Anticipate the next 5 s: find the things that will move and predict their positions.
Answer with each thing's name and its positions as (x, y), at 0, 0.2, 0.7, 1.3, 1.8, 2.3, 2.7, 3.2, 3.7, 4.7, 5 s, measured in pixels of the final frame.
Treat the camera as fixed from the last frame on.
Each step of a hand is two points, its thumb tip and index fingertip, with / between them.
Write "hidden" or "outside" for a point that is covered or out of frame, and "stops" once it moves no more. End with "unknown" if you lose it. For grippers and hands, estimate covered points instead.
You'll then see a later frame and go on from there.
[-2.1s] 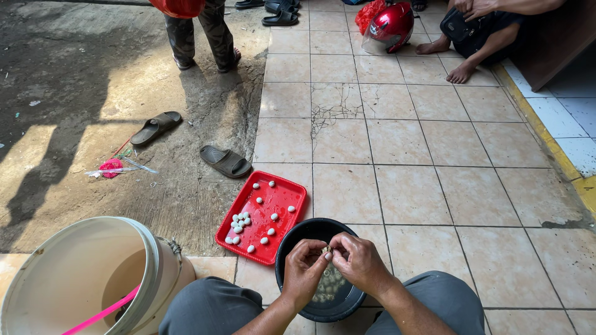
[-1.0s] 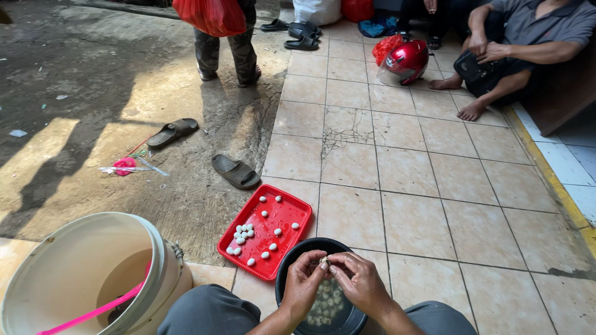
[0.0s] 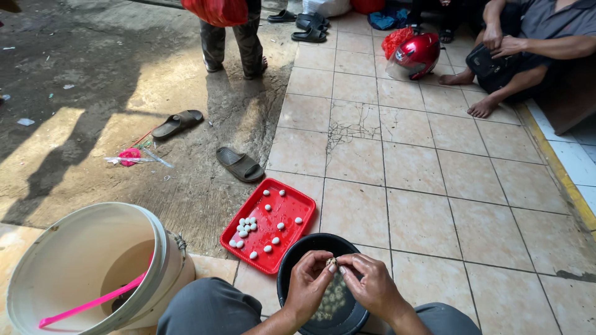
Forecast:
small quail egg: (332, 263) (337, 268) (337, 267) (332, 268) (335, 263) (309, 238) (323, 259) (337, 264) (327, 257) (335, 264) (327, 256)
left hand: (334, 266)/(333, 258) (340, 271)/(338, 265) (338, 268)/(340, 261) (331, 270)/(333, 263) (332, 267)/(334, 257) (303, 240)/(309, 228) (321, 266)/(322, 254) (331, 273)/(339, 263) (324, 264)/(326, 252) (332, 268)/(333, 257) (321, 260)/(324, 248)
right hand: (343, 268)/(340, 257) (346, 272)/(342, 260) (344, 267)/(344, 260) (342, 268)/(339, 261) (343, 261)/(346, 256) (344, 273)/(335, 268) (332, 264)/(332, 257) (341, 263)/(341, 255) (344, 261)/(340, 252) (348, 263)/(348, 258) (343, 269)/(337, 261)

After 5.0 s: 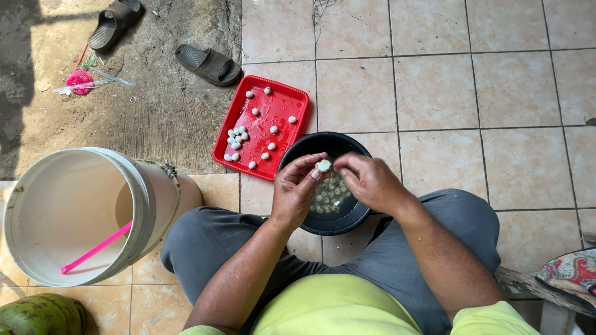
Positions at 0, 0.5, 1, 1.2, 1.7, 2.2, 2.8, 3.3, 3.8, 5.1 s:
small quail egg: (323, 166) (332, 163) (331, 166) (332, 167) (320, 161) (322, 169) (323, 171) (324, 172) stops
left hand: (317, 171)/(319, 157) (331, 179)/(333, 167) (328, 184)/(333, 172) (331, 183)/(334, 174) (320, 167)/(321, 150) (316, 170)/(321, 158) (318, 175)/(315, 167) (322, 179)/(316, 169) (327, 181)/(323, 172) (320, 177)/(321, 168)
right hand: (344, 175)/(336, 167) (338, 161)/(331, 156) (338, 166)/(333, 158) (339, 165)/(336, 158) (348, 160)/(343, 157) (331, 175)/(330, 165) (338, 175)/(334, 170) (333, 175)/(332, 168) (344, 172)/(343, 166) (346, 169)/(343, 165)

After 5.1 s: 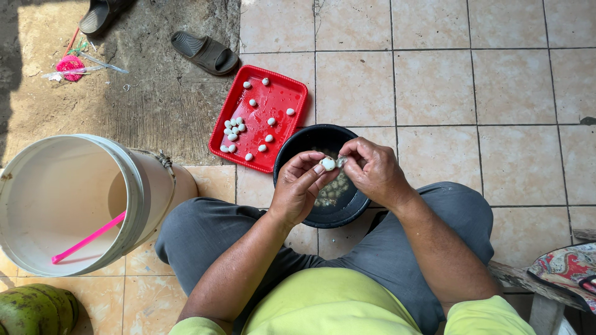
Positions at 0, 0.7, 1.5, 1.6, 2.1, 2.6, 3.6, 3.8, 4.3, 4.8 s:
left hand: (320, 165)/(322, 157) (322, 168)/(324, 155) (317, 160)/(325, 150) (314, 160)/(320, 153) (317, 163)/(320, 158) (317, 162)/(320, 162) (322, 167)/(331, 158) (321, 167)/(330, 156) (314, 161)/(322, 148) (317, 176)/(318, 174)
right hand: (347, 158)/(344, 154) (336, 161)/(334, 154) (347, 153)/(342, 148) (357, 146)/(347, 143) (328, 170)/(326, 161) (332, 170)/(328, 160) (348, 156)/(343, 150) (352, 154)/(344, 153) (357, 144)/(349, 144) (331, 181)/(331, 179)

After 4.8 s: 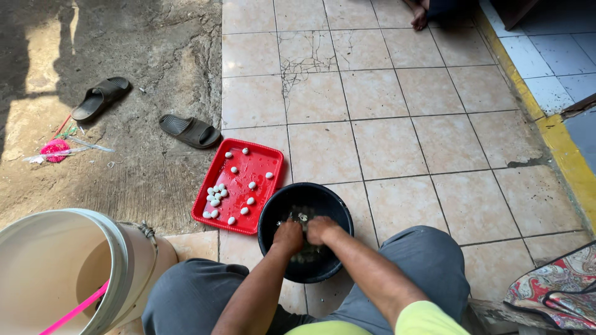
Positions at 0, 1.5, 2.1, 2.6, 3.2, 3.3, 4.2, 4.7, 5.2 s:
left hand: (299, 232)/(299, 231) (308, 235)/(311, 229) (299, 245)/(303, 238) (263, 189)/(258, 180) (265, 160)/(259, 151) (278, 170)/(275, 159) (279, 211)/(286, 212) (305, 210)/(308, 214) (308, 212)/(311, 213)
right hand: (312, 236)/(312, 234) (319, 244)/(310, 237) (297, 261)/(295, 244) (308, 257)/(303, 251) (296, 257)/(288, 248) (291, 269)/(287, 264) (252, 208)/(250, 188) (262, 199)/(258, 186) (268, 198)/(258, 187)

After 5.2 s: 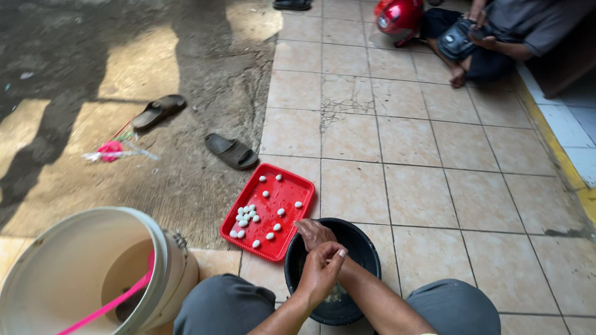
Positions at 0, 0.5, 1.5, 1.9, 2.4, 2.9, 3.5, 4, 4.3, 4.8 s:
small quail egg: hidden hidden (337, 242) (332, 244) (337, 245) (338, 249) (336, 249) (341, 257) (341, 257) (331, 243)
left hand: (344, 250)/(346, 252) (340, 251)/(343, 256) (335, 248)/(336, 239) (327, 247)/(330, 239) (334, 250)/(335, 241) (338, 255)/(336, 247) (333, 254)/(335, 241) (340, 262)/(338, 248) (340, 263)/(339, 249) (328, 248)/(329, 233)
right hand: (301, 229)/(293, 217) (302, 231)/(300, 219) (345, 246)/(343, 243) (341, 251)/(336, 245) (346, 253)/(345, 244) (347, 253)/(348, 246) (350, 251)/(348, 246) (349, 260)/(346, 249) (347, 259)/(349, 250) (357, 254)/(359, 258)

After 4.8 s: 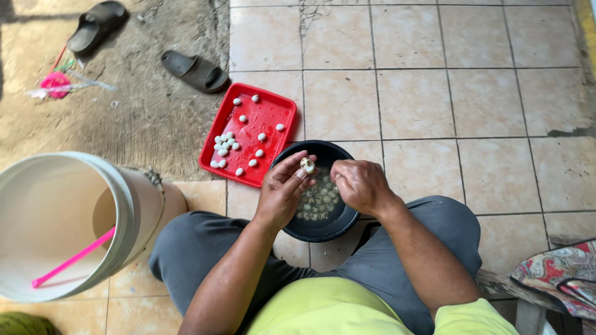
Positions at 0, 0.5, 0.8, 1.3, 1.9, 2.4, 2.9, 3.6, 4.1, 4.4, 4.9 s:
small quail egg: (307, 166) (317, 175) (318, 175) (315, 170) (323, 174) (308, 170) (319, 177) (320, 179) (322, 180) stops
left hand: (303, 171)/(305, 154) (316, 181)/(318, 166) (316, 183)/(316, 168) (312, 177)/(313, 162) (316, 183)/(320, 175) (307, 177)/(306, 161) (317, 183)/(318, 170) (317, 182)/(320, 172) (320, 186)/(322, 175) stops
right hand: (336, 174)/(339, 178) (324, 175)/(322, 167) (327, 179)/(323, 168) (334, 172)/(326, 165) (326, 173)/(324, 169) (332, 173)/(328, 169) (321, 177)/(319, 170) (329, 175)/(320, 167) (331, 181)/(323, 170) (329, 182)/(324, 174) (330, 180)/(329, 174)

